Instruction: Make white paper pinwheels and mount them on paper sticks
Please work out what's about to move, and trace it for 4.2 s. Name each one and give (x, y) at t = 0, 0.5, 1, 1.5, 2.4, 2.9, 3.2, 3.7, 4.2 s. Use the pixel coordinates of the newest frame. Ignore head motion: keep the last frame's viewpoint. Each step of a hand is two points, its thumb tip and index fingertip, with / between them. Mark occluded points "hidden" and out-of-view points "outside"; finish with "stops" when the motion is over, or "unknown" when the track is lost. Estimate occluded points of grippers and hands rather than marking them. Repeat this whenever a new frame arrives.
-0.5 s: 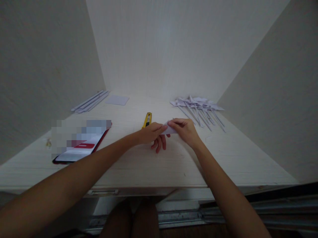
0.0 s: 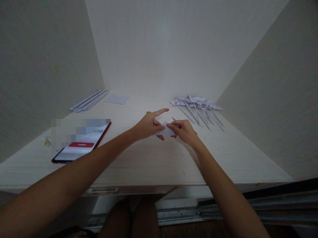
creased white paper square: (166, 130) (161, 146) (158, 155) (159, 155) (156, 156) (162, 152) stops
left hand: (167, 130)/(168, 112) (160, 140)/(162, 142) (156, 151)/(155, 153) (152, 169)/(158, 160) (153, 189)/(166, 165) (153, 186)/(165, 168) (159, 162)/(163, 154) (162, 149)/(163, 146) (153, 157)/(158, 150)
right hand: (166, 125)/(167, 131) (162, 137)/(162, 142) (157, 144)/(154, 148) (157, 144)/(157, 142) (161, 152)/(155, 146) (173, 146)/(170, 139) (167, 149)/(163, 142) (167, 148)/(162, 141) (169, 148)/(165, 141)

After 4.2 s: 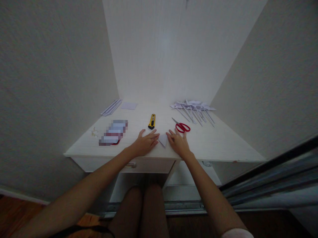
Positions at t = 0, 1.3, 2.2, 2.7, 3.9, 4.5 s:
creased white paper square: (163, 139) (164, 121) (163, 116) (162, 116) (160, 116) (163, 115)
left hand: (157, 141)/(161, 138) (162, 121)/(162, 120) (164, 121)/(163, 117) (161, 121)/(161, 116) (154, 115)/(152, 113) (159, 118)/(159, 110)
right hand: (168, 137)/(166, 133) (165, 122)/(163, 119) (166, 122)/(165, 118) (164, 124)/(164, 118) (165, 122)/(166, 125) (165, 124)/(167, 126)

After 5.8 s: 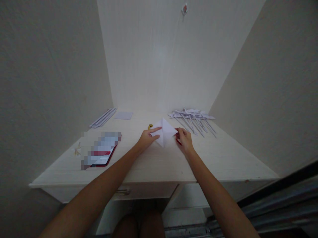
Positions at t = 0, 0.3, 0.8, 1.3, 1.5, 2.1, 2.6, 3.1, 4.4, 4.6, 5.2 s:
creased white paper square: (164, 132) (163, 129) (162, 121) (156, 107) (155, 108) (156, 110) stops
red-handled scissors: hidden (181, 138) (183, 130) (172, 132) (170, 138) (168, 137) stops
left hand: (160, 136)/(161, 128) (160, 134)/(160, 125) (161, 128)/(159, 117) (156, 117)/(152, 105) (155, 118)/(151, 106) (156, 120)/(153, 108) stops
right hand: (179, 128)/(173, 130) (183, 141)/(185, 143) (179, 131)/(183, 130) (179, 128)/(170, 135) (176, 136)/(167, 142) (173, 135)/(164, 140) (174, 135)/(164, 140) (175, 134)/(164, 140) (174, 135)/(164, 142) stops

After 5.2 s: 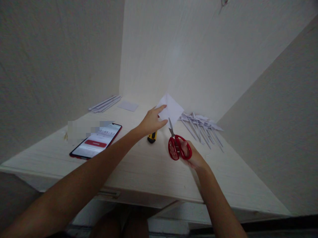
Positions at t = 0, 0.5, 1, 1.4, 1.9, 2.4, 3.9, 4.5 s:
creased white paper square: (170, 110) (170, 109) (170, 109) (170, 109) (169, 108) (169, 109) (165, 109) (168, 129)
red-handled scissors: (177, 143) (176, 143) (174, 143) (174, 143) (173, 143) (174, 143) (173, 142) (188, 136)
left hand: (167, 121)/(166, 106) (166, 121)/(166, 105) (165, 120)/(165, 106) (165, 120)/(166, 105) (165, 120)/(165, 105) (165, 120)/(166, 104) (162, 117)/(161, 105) (158, 126)/(167, 122)
right hand: (184, 141)/(172, 148) (178, 138)/(171, 149) (172, 137)/(170, 148) (172, 136)/(170, 148) (172, 136)/(170, 149) (172, 136)/(170, 148) (170, 139)/(169, 143) (185, 132)/(184, 136)

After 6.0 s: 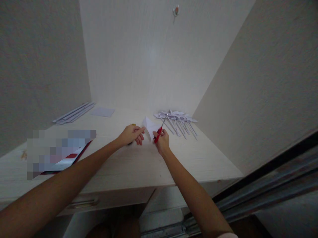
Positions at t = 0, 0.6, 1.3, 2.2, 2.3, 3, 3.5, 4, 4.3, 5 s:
creased white paper square: (151, 128) (148, 129) (147, 128) (148, 126) (148, 126) (142, 117) (139, 114) (136, 109) (135, 112) (140, 114)
red-handled scissors: (160, 132) (158, 131) (159, 131) (159, 131) (160, 131) (157, 132) (156, 134) (150, 139) stops
left hand: (146, 129)/(145, 135) (147, 130)/(145, 137) (143, 130)/(144, 137) (144, 128)/(142, 132) (143, 128)/(142, 132) (140, 124)/(139, 128) (136, 120)/(134, 124) (133, 115)/(130, 122) (131, 115)/(131, 121) (137, 118)/(135, 124)
right hand: (153, 131)/(158, 132) (152, 131)/(157, 131) (152, 131)/(157, 131) (153, 130)/(157, 130) (153, 130)/(157, 130) (153, 130)/(153, 130) (148, 133)/(151, 131) (155, 132)/(141, 141) (155, 134)/(141, 147) (154, 133)/(140, 147)

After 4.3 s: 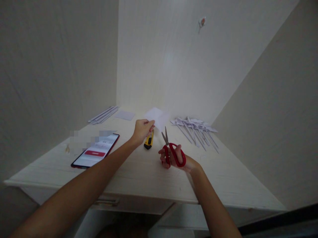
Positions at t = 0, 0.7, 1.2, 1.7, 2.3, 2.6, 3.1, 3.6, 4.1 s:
left hand: (153, 121)/(153, 127) (158, 125)/(157, 130) stops

